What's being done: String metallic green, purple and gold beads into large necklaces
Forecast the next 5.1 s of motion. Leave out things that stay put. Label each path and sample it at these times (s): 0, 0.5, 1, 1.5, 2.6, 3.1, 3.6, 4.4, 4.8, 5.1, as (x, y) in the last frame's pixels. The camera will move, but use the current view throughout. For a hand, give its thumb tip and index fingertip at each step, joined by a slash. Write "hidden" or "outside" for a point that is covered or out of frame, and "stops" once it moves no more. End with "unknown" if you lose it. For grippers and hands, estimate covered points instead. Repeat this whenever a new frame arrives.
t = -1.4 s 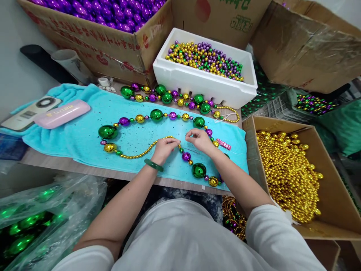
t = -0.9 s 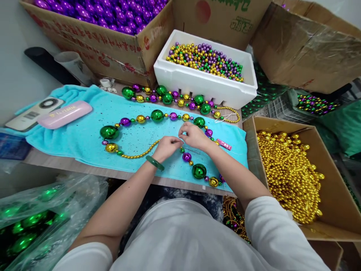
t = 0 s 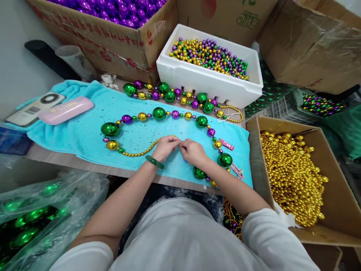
large green, purple and gold bead necklace: (166, 141) (166, 140) (166, 140) (166, 140) (167, 140) (167, 140) (167, 139) (189, 144) (187, 141) (184, 143)
small thread snips: (237, 172) (237, 172) (237, 172) (237, 172) (237, 172) (237, 172) (237, 172) (237, 172) (239, 170) (240, 164)
left hand: (181, 142)/(181, 143) (182, 142)/(181, 141) (181, 141)/(182, 141) (180, 141)/(181, 141) (183, 143)/(180, 144) (182, 143)/(181, 145) (185, 130)/(187, 127) (190, 136)/(186, 135) (199, 140)/(194, 141) (199, 138)/(194, 140)
right hand: (181, 148)/(179, 149) (182, 142)/(180, 142) (179, 146)/(180, 145) (183, 144)/(183, 144) (189, 139)/(191, 137) (191, 140)/(190, 140) (180, 135)/(185, 138) (239, 142)/(238, 143) (236, 159)/(235, 158) (235, 163)/(237, 165)

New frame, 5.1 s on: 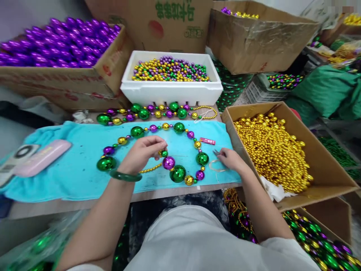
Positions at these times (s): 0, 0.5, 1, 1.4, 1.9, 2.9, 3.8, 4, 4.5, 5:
small thread snips: (220, 155) (186, 152) (179, 157) (176, 157) (190, 152) (215, 158) stops
pink lighter: (208, 141) (208, 141) (208, 141) (208, 141) (208, 141) (208, 141) (208, 141) (208, 141) (205, 139) (193, 142)
left hand: (166, 144)/(164, 147) (172, 145)/(171, 148) (173, 146)/(173, 149) (174, 146)/(174, 149) (175, 147)/(174, 151) (163, 132)/(167, 136) (180, 153)/(177, 148) (178, 149)/(175, 149) (166, 147)/(166, 144) (175, 147)/(173, 146)
right hand: (218, 155)/(220, 157) (187, 154)/(183, 156) (178, 155)/(176, 162) (177, 155)/(175, 162) (183, 154)/(180, 143) (183, 160)/(185, 149) (180, 148)/(180, 148) (180, 148)/(182, 151) (205, 140)/(205, 138) (192, 144)/(191, 142)

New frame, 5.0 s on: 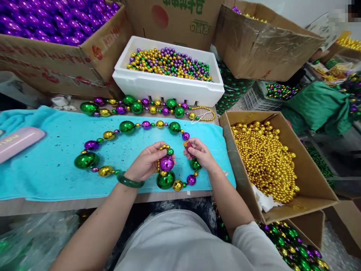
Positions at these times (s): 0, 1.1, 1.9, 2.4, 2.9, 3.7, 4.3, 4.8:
pink lighter: (189, 146) (185, 151) (184, 154) (183, 154) (186, 144) (183, 152) (184, 153) (183, 155)
left hand: (169, 151)/(167, 149) (171, 155)/(170, 151) (174, 157)/(174, 155) (174, 157)/(174, 156) (175, 155)/(171, 154) (177, 156)/(173, 155) (176, 158)/(174, 156) (169, 162)/(172, 159)
right hand: (189, 148)/(187, 145) (187, 141)/(180, 156) (181, 147)/(177, 157) (181, 148)/(177, 157) (180, 150)/(180, 147) (180, 147)/(180, 156) (181, 148)/(180, 157) (183, 150)/(178, 159)

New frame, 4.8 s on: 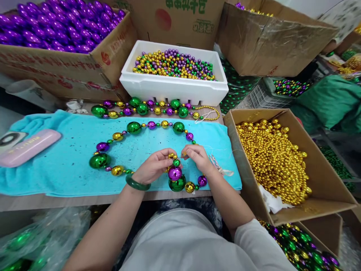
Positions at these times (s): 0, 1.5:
left hand: (174, 161)/(176, 158) (178, 155)/(176, 153)

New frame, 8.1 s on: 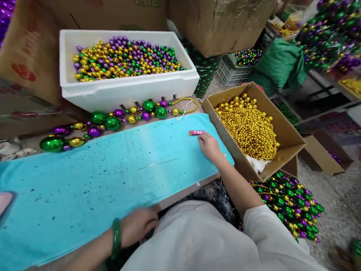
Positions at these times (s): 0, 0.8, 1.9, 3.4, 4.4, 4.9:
long beading needle with thread: (159, 163) (164, 160) (183, 160) (188, 151) (187, 145) hidden
left hand: (159, 211)/(157, 220) (172, 161)/(173, 161) (187, 166)/(187, 162) (173, 151)/(174, 148) (177, 127)/(177, 125) (228, 105)/(227, 103)
right hand: (199, 139)/(197, 140) (193, 145)/(193, 146) (188, 162)/(188, 162) (256, 116)/(254, 117) (236, 102)/(241, 101) (235, 109)/(233, 105)

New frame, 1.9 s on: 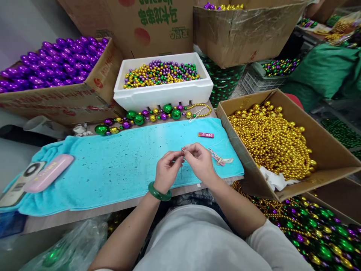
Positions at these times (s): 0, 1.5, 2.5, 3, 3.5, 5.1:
long beading needle with thread: (183, 153) (193, 150) (193, 144) hidden hidden hidden
handful of large gold beads: hidden hidden hidden hidden (264, 98) (129, 139)
left hand: (184, 157)/(186, 154) (180, 149)/(182, 147) (186, 126)/(187, 126) (244, 112)/(244, 111) (248, 104)/(245, 103) outside/(15, 225)
right hand: (185, 152)/(184, 153) (271, 121)/(271, 122) (255, 110)/(262, 109) (254, 117)/(253, 113) (259, 97)/(255, 95) (123, 123)/(128, 125)

